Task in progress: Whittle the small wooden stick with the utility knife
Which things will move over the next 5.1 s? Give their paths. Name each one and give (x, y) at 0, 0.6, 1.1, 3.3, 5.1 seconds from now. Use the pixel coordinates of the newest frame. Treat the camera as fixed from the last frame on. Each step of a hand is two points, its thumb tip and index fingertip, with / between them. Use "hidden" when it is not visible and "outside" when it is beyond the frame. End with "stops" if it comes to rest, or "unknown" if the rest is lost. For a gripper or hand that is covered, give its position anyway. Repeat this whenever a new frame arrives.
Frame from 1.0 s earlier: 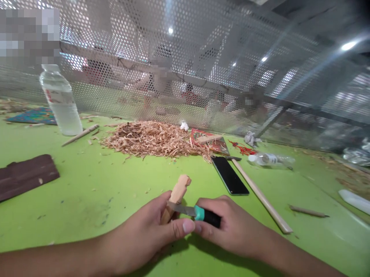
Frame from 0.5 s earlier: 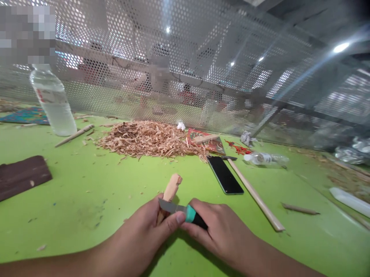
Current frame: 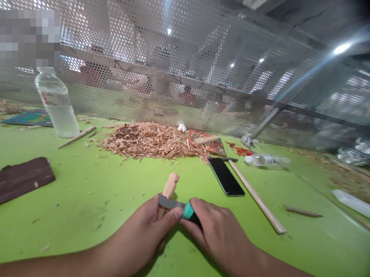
small carved wooden stick: (166, 199) (166, 199) (166, 199) (171, 202) outside
black and teal utility knife: (188, 212) (193, 218) (192, 215) (209, 207) hidden
left hand: (186, 207)/(175, 221) (194, 222)/(188, 217) (190, 219)/(181, 218) (183, 208)/(181, 215) (42, 265)/(66, 246)
right hand: (179, 219)/(191, 222) (178, 227)/(197, 231) (178, 223)/(194, 228) (205, 185)/(205, 223) unknown

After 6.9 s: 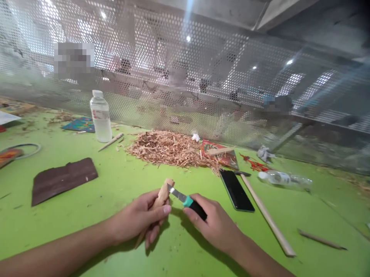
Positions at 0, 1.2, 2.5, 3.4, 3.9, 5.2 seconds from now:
small carved wooden stick: (158, 205) (160, 215) (161, 209) (158, 211) stops
black and teal utility knife: (190, 203) (190, 205) (195, 204) (187, 218) (184, 219) (183, 219)
left hand: (173, 207)/(168, 209) (178, 224)/(167, 221) (176, 217)/(166, 216) (180, 216)/(159, 234) stops
right hand: (183, 208)/(187, 211) (184, 210)/(192, 217) (187, 207)/(196, 217) (179, 220)/(187, 235) (176, 223)/(183, 232) (175, 223)/(183, 231)

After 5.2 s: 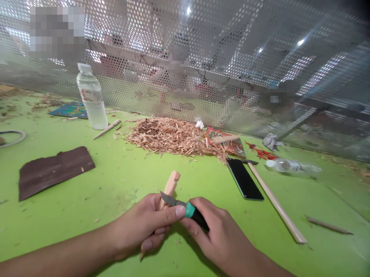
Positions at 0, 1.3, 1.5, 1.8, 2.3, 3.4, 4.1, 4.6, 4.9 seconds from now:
small carved wooden stick: (164, 203) (168, 204) (168, 204) (169, 205) (168, 204) (169, 206) (167, 206) (169, 207) (171, 208)
black and teal utility knife: (191, 211) (195, 215) (196, 215) (197, 216) (196, 216) (194, 217) (202, 215) (196, 222) (195, 223)
left hand: (190, 210)/(166, 230) (193, 206)/(175, 222) (195, 212)/(175, 222) (195, 216)/(174, 225) (197, 216)/(177, 222) (194, 216)/(174, 230) (197, 220)/(176, 225) (200, 231)/(183, 237) (201, 235)/(181, 237)
right hand: (182, 215)/(191, 222) (186, 215)/(185, 230) (187, 217)/(190, 238) (189, 219)/(196, 233) (187, 219)/(194, 229) (187, 218)/(199, 245) (188, 223)/(206, 236) (182, 238)/(205, 238) (181, 241)/(204, 242)

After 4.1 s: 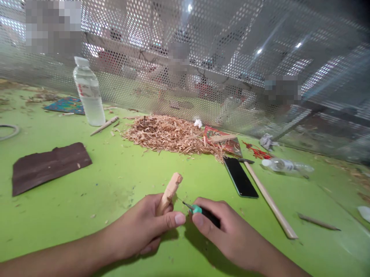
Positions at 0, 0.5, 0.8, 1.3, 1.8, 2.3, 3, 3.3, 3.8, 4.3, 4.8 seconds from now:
small carved wooden stick: (164, 202) (166, 203) (168, 204) (169, 205) (168, 201) (167, 203) (168, 209) (168, 209) (168, 208) (168, 206) (168, 204)
black and teal utility knife: (198, 211) (193, 218) (191, 219) (188, 219) (187, 214) (187, 217) (192, 221) (192, 222) (205, 223) (193, 218) (191, 219)
left hand: (193, 215)/(173, 221) (196, 226)/(180, 232) (197, 230)/(177, 232) (196, 229)/(170, 241) (193, 221)/(164, 242) (193, 226)/(168, 238) (193, 220)/(167, 240) (192, 213)/(171, 238) (194, 223)/(181, 228) unknown
right hand: (184, 219)/(202, 231) (178, 234)/(200, 234) (177, 236)/(199, 237) (175, 233)/(187, 233) (178, 222)/(183, 222) (174, 228)/(185, 231) (177, 235)/(186, 244) (178, 227)/(186, 247) (194, 213)/(197, 235) (179, 234)/(199, 237) (178, 231)/(185, 234)

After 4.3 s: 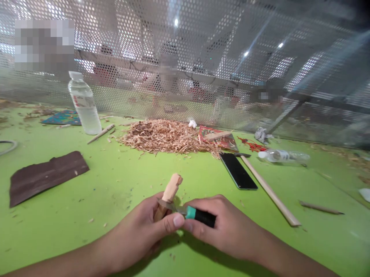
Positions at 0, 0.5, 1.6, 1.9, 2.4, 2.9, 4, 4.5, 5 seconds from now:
black and teal utility knife: (192, 213) (190, 215) (189, 211) (191, 213) (195, 232) (211, 212) (194, 210) (192, 211) (191, 213)
right hand: (179, 229)/(199, 232) (178, 228)/(186, 231) (177, 220)/(185, 224) (177, 222)/(187, 235) (182, 209)/(182, 247) (199, 186)/(186, 216) (184, 211)/(198, 232) (182, 210)/(200, 235) (181, 207)/(198, 236)

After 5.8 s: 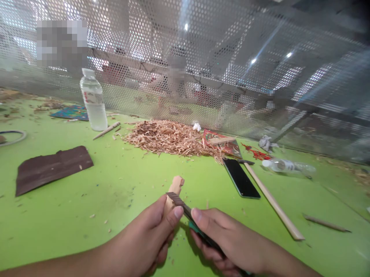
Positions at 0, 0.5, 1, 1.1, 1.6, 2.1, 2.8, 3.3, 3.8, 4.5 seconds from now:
black and teal utility knife: (199, 230) (213, 216) (212, 216) (213, 216) (210, 217) (202, 207) (197, 218) stops
left hand: (186, 204)/(180, 207) (183, 203)/(181, 206) (184, 203)/(179, 218) (185, 207)/(179, 215) (185, 206)/(179, 223) (195, 215)/(181, 219) (197, 218)/(179, 218) (194, 213)/(174, 222) stops
right hand: (187, 207)/(200, 243) (199, 195)/(204, 230) (195, 190)/(202, 226) (195, 190)/(201, 226) (195, 194)/(199, 226) (189, 211)/(205, 226) (186, 222)/(202, 242) stops

